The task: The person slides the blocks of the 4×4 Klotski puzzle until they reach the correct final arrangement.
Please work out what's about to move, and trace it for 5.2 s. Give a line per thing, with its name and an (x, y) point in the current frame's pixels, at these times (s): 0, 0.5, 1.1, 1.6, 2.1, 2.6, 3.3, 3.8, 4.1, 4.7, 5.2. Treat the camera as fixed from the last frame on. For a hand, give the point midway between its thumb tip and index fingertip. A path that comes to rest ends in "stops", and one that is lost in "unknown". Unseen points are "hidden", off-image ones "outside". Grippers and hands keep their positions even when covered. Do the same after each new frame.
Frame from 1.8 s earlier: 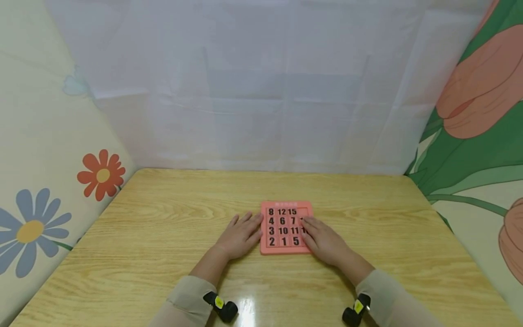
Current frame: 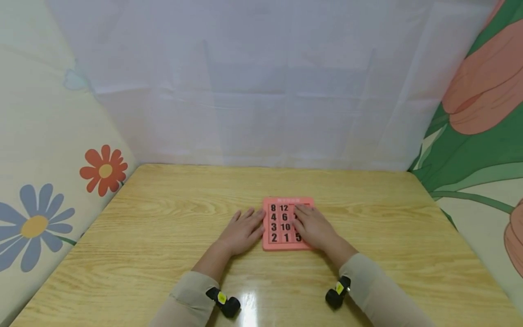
pink number 12 tile: (284, 208) (284, 208) (284, 208) (283, 208) (283, 208) (288, 208) (293, 208) stops
right hand: (275, 213) (280, 213) (280, 212) (265, 212) (261, 213) (265, 213) (270, 213) (272, 213) (272, 213) (259, 213) (253, 213)

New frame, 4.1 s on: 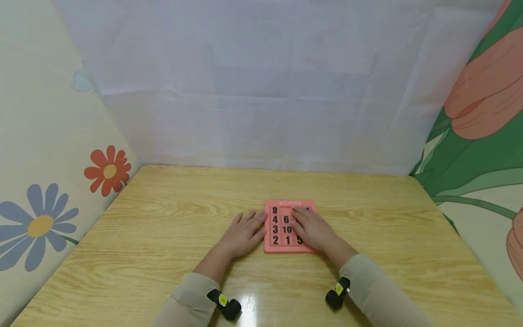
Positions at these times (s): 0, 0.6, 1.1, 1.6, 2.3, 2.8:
pink number 8 tile: (275, 211) (275, 211) (276, 210) (277, 209) (285, 210) hidden
right hand: (274, 215) (261, 215) (255, 215) (256, 215) (263, 214) unknown

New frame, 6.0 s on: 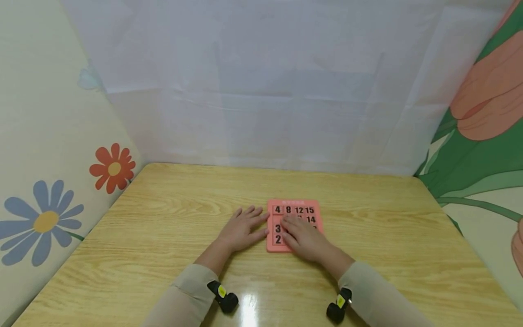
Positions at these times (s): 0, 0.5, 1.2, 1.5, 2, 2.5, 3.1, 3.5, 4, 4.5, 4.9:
pink number 3 tile: (278, 229) (278, 229) (277, 223) (277, 222) stops
right hand: (264, 226) (262, 236) (262, 231) (261, 229) (261, 225) (263, 229) (263, 245) (263, 247) (262, 243) (261, 237) (261, 234)

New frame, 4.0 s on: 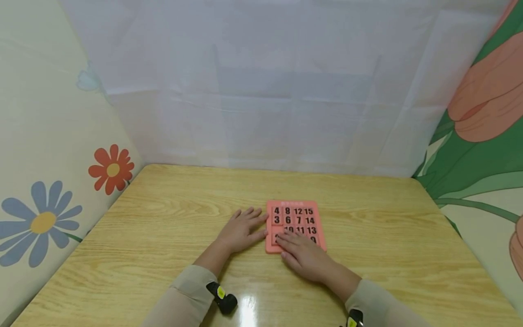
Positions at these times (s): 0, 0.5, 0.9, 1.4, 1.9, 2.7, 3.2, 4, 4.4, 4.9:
pink number 1 tile: hidden hidden hidden hidden (289, 240) (283, 241) (277, 240) stops
right hand: (261, 245) (260, 238) (260, 235) (265, 238) (272, 245) (264, 246) (260, 247) (275, 246) (280, 246) (275, 247)

